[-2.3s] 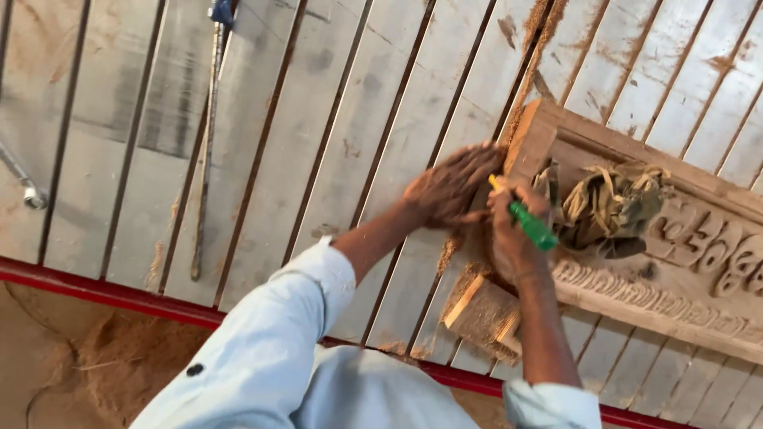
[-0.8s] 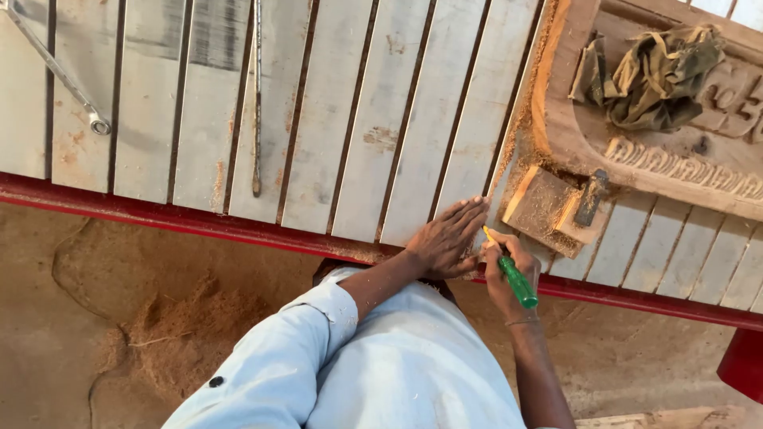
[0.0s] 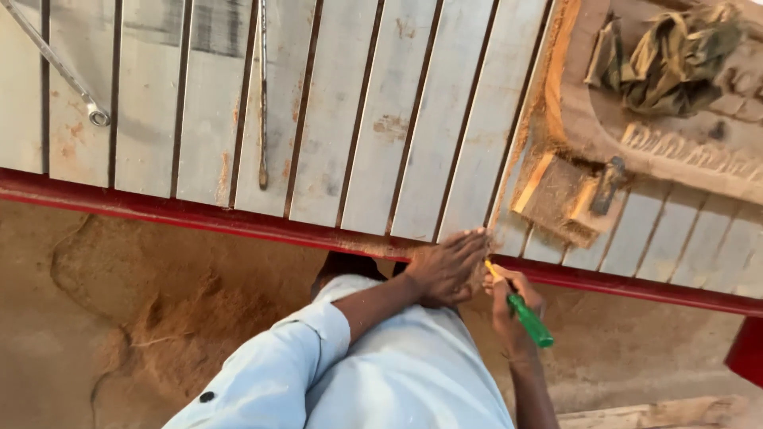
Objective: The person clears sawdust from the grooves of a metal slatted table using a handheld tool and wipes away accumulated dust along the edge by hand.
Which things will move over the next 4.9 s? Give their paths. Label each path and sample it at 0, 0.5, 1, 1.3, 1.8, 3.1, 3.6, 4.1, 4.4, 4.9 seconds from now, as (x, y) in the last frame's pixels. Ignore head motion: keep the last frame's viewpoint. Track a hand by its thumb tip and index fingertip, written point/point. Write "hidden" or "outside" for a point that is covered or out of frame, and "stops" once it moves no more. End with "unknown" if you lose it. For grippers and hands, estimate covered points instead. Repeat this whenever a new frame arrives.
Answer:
green-handled screwdriver with yellow shaft: (516, 302) (530, 217) (515, 278) (520, 219) (514, 236) outside outside outside outside outside
left hand: (475, 286)/(490, 238) (483, 218)/(501, 166) (467, 265)/(485, 220) (473, 212)/(486, 164) (464, 228)/(475, 183) outside outside outside outside outside
right hand: (502, 270)/(495, 263) (517, 200)/(514, 191) (500, 255)/(496, 243) (509, 204)/(504, 191) (501, 220)/(499, 214) outside outside outside outside outside

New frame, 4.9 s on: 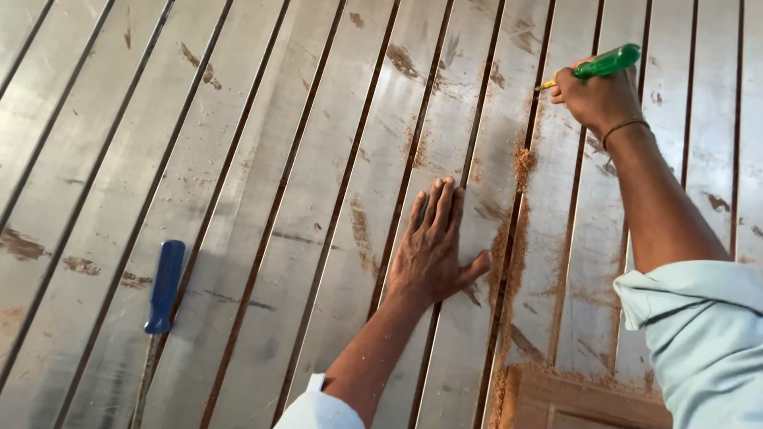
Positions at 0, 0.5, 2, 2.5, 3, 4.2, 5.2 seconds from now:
green-handled screwdriver with yellow shaft: (587, 70) (628, 86) (579, 178) (586, 386) (620, 419) (580, 195) outside
left hand: (488, 252)/(453, 184) (526, 196)/(504, 122) (526, 237)/(535, 177) (514, 405)/(526, 351) outside/(506, 380) (502, 302)/(500, 242) outside
right hand: (561, 72)/(557, 88) (589, 83)/(579, 97) (553, 173)/(549, 187) (547, 363)/(542, 382) (584, 387)/(574, 408) (556, 193)/(552, 203) outside

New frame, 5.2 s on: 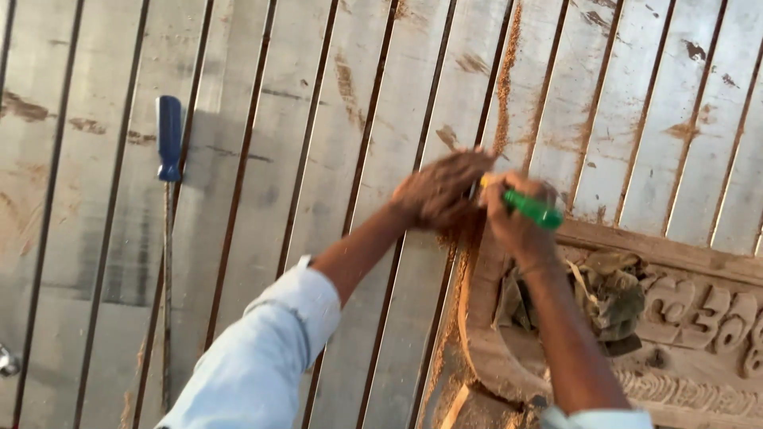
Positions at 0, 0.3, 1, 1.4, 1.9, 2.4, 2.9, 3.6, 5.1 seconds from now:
green-handled screwdriver with yellow shaft: (516, 200) (489, 301) outside (520, 177) (520, 300) (503, 322) (493, 350) (499, 355) outside
left hand: (479, 196)/(493, 162) (457, 294)/(469, 257) (412, 428)/(435, 377) (439, 266)/(436, 212) (442, 264)/(441, 212) (441, 262)/(445, 212) (434, 264)/(443, 214) (434, 262)/(445, 216) outside
right hand: (491, 180)/(491, 193) (472, 276)/(468, 276) (454, 408)/(459, 408) (501, 169)/(496, 177) (494, 269)/(499, 285) (485, 292)/(477, 307) (473, 318)/(470, 320) (478, 326)/(474, 316) outside

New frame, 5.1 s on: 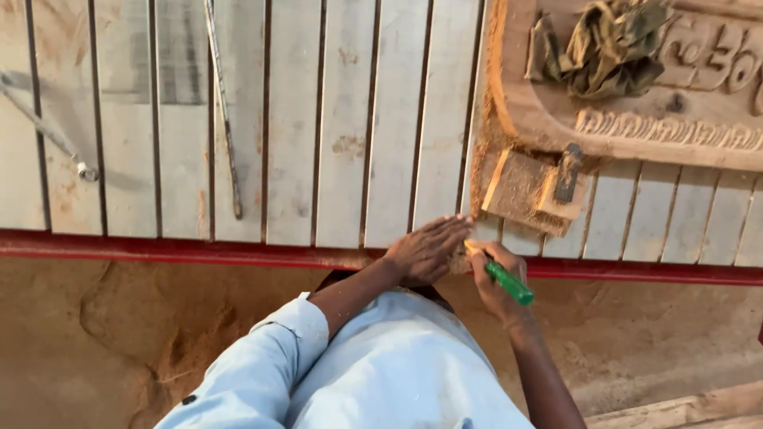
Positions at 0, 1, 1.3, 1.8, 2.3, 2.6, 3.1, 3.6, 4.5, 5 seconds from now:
green-handled screwdriver with yellow shaft: (496, 271) (468, 226) (499, 197) (487, 118) (472, 210) (482, 261) (513, 171) (488, 215) (477, 202) (487, 260)
left hand: (452, 260)/(473, 226) (434, 187)/(447, 140) (431, 186)/(446, 142) (438, 184)/(448, 141) (429, 178)/(444, 143) (429, 179)/(444, 144) (426, 180)/(447, 137) (432, 219)/(457, 176) (436, 198)/(454, 157) (437, 238)/(456, 205)
right hand: (478, 250)/(472, 244) (457, 209)/(460, 195) (481, 173)/(484, 184) (474, 102)/(479, 100) (462, 189)/(463, 192) (470, 236)/(468, 239) (491, 151)/(483, 147) (470, 196)/(461, 202) (463, 183)/(460, 177) (471, 234)/(464, 229)

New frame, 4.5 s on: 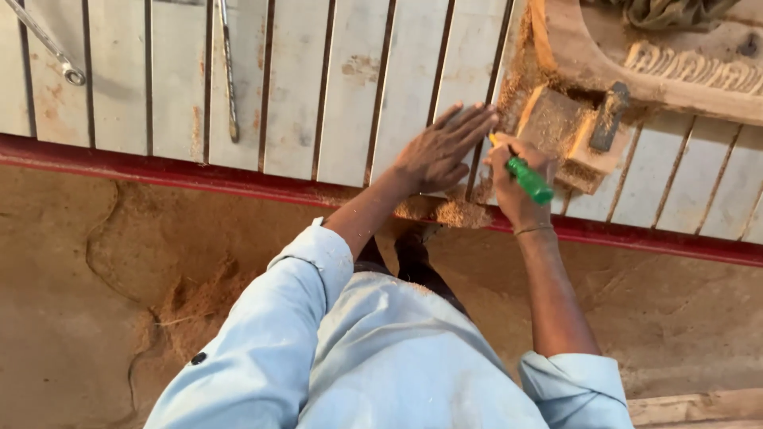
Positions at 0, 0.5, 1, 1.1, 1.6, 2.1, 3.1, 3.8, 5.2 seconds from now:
green-handled screwdriver with yellow shaft: (516, 167) (522, 237) (523, 242) (526, 223) (569, 304) (591, 324) (566, 226) (550, 251) (644, 265)
left hand: (467, 159)/(494, 110) (464, 207)/(490, 169) (454, 216)/(487, 181) (460, 206)/(487, 166) (536, 86)/(548, 8) (526, 148)/(543, 85) (491, 216)/(515, 177) (487, 235)/(518, 198) (522, 228)/(555, 195)
right hand: (501, 142)/(498, 136) (505, 204)/(497, 198) (505, 210)/(501, 203) (509, 200)/(507, 197) (553, 267)/(546, 253) (584, 291)/(573, 273) (558, 201)/(556, 189) (541, 225)/(544, 212) (637, 229)/(625, 223)

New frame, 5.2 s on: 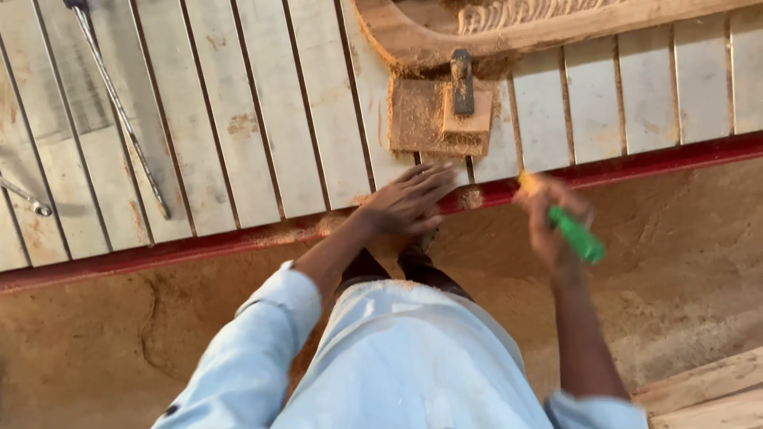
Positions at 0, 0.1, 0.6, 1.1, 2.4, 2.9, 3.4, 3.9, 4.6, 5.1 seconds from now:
green-handled screwdriver with yellow shaft: (557, 216) (565, 173) (573, 165) (579, 132) (580, 184) (581, 164) (589, 189) (656, 68) (634, 105) (648, 98)
left hand: (441, 217)/(456, 176) (462, 216)/(479, 174) (477, 213)/(502, 168) (477, 211)/(501, 166) (471, 210)/(499, 164) (470, 207)/(499, 161) (474, 202)/(504, 155) (476, 210)/(508, 166) (474, 208)/(507, 172) (576, 125)/(569, 72)
right hand: (532, 182)/(524, 179) (544, 149)/(534, 147) (555, 138)/(546, 150) (560, 110)/(550, 110) (566, 159)/(555, 167) (558, 140)/(551, 148) (569, 162)/(563, 155) (637, 45)/(621, 46) (615, 88)/(602, 101) (628, 76)/(612, 83)

